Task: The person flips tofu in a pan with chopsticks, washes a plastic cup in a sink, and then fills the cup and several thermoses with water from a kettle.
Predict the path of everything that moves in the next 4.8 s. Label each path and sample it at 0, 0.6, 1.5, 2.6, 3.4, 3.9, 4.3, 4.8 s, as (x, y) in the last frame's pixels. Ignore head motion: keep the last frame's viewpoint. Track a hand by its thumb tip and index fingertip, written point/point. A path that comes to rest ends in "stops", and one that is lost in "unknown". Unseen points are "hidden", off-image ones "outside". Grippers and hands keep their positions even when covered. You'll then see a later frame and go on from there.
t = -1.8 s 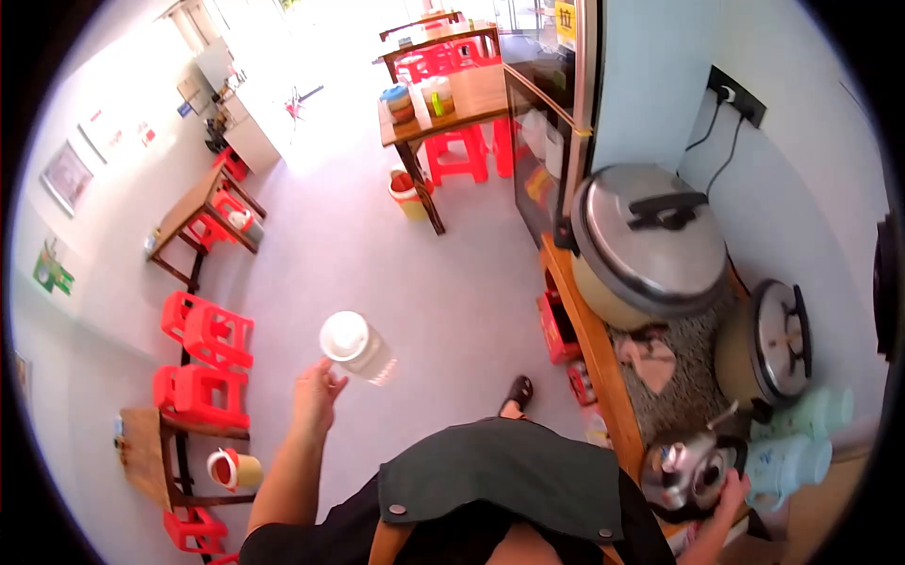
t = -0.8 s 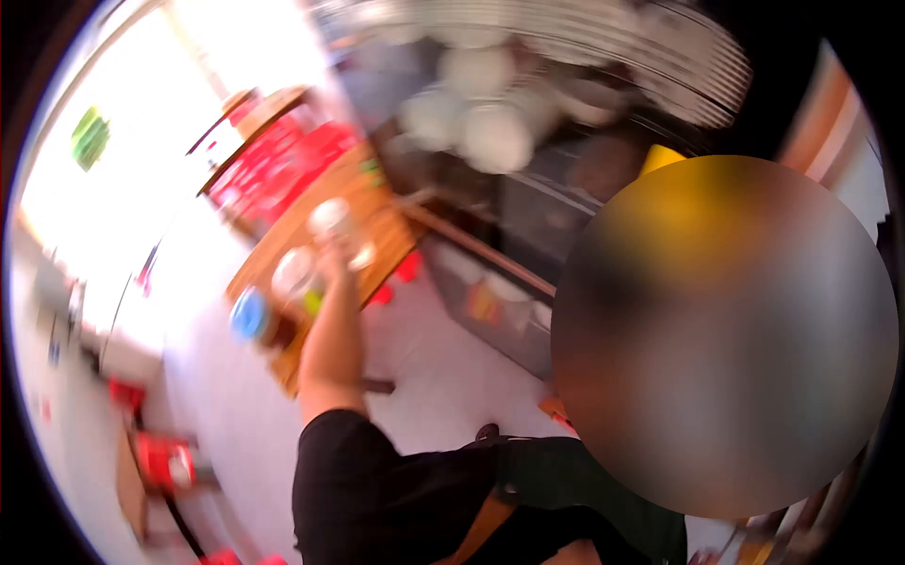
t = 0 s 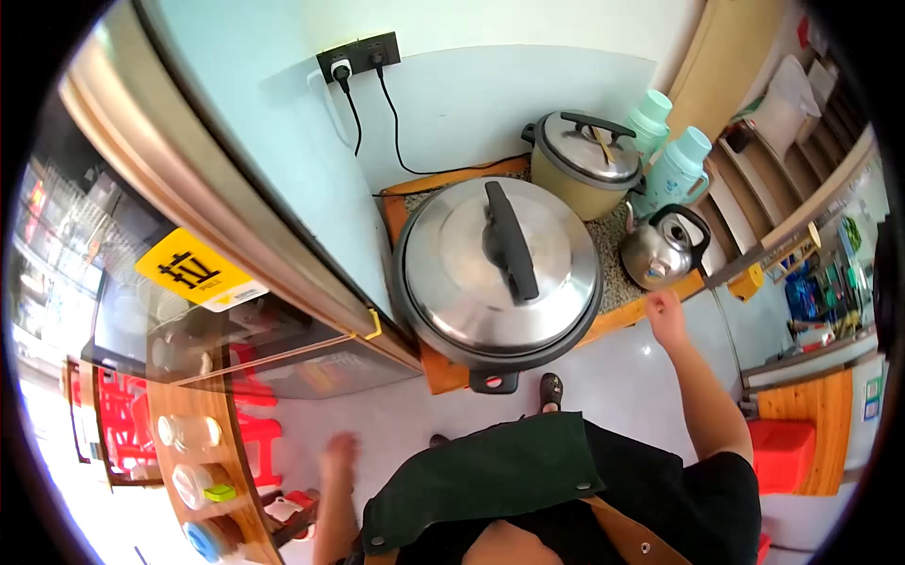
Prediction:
large rice cooker: (498, 275) (498, 270) (512, 271) (500, 230) (501, 220) (512, 216) stops
left hand: (353, 450)/(353, 438) (487, 396)/(498, 390) (439, 363)/(448, 360) (390, 267)/(399, 275) (394, 273)/(405, 275) (479, 399)/(477, 405) (622, 314)/(618, 319) (649, 259)/(643, 260)
right hand: (648, 304)/(652, 301) (496, 175)/(496, 178) (573, 206)/(571, 211) (586, 202)/(583, 211) (580, 194)/(577, 205) (695, 135)/(703, 129) (695, 150)/(694, 129) (698, 172)/(693, 179)

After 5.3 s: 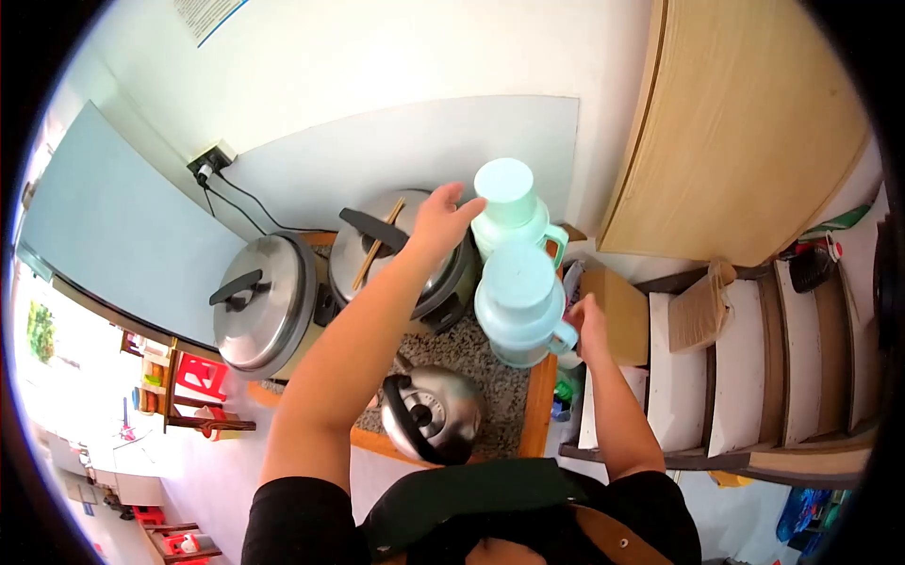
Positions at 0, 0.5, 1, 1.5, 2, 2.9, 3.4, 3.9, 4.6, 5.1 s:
light blue thermos: (519, 302) (520, 298) (520, 298) (521, 296) (529, 222) (529, 212) stops
mint green floral thermos: (512, 223) (540, 226) (567, 237) (675, 331) (665, 388) (534, 296) (527, 305) stops
mint green thermos cap: (505, 189) (528, 168) (573, 188) (715, 301) (702, 373) (330, 310) (361, 427) (367, 416) stops
white thermos stopper: hidden hidden hidden hidden hidden (539, 253) (556, 250) (342, 381) (354, 421) (361, 420)
left hand: (482, 203)/(458, 189) (547, 187)/(510, 140) (520, 172)/(502, 151) (489, 310)/(515, 308) (497, 244)/(520, 266) (346, 342)/(301, 302) (373, 443)/(363, 425) (374, 435)/(366, 413) (358, 472)/(350, 462) (398, 457)/(405, 464)
right hand: (584, 297)/(575, 313) (573, 231)/(575, 236) (607, 240)/(605, 243) (719, 362)/(714, 366) (702, 425)/(699, 426) (582, 288)/(582, 288) (525, 261)/(542, 242) (304, 407)/(296, 390) (334, 451)/(318, 431) (429, 437)/(439, 436)

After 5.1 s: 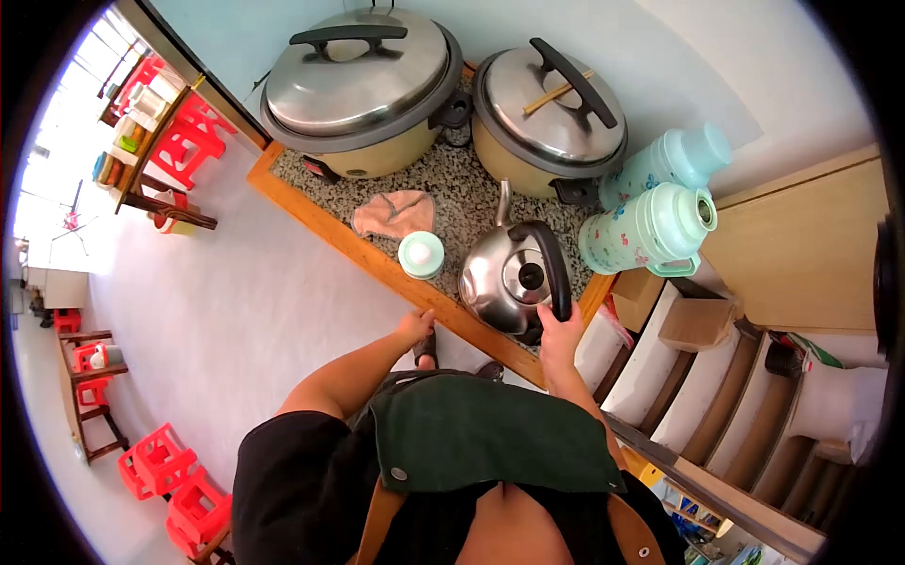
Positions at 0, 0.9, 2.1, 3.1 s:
steel kettle with black handle: (515, 278) (690, 377) (731, 346) (739, 341)
left hand: (434, 311)/(433, 322) (617, 291)/(624, 300) (659, 279)/(665, 324) (666, 279)/(672, 329)
right hand: (543, 304)/(551, 306) (738, 420)/(747, 417) (810, 309)/(804, 319) (821, 268)/(819, 263)

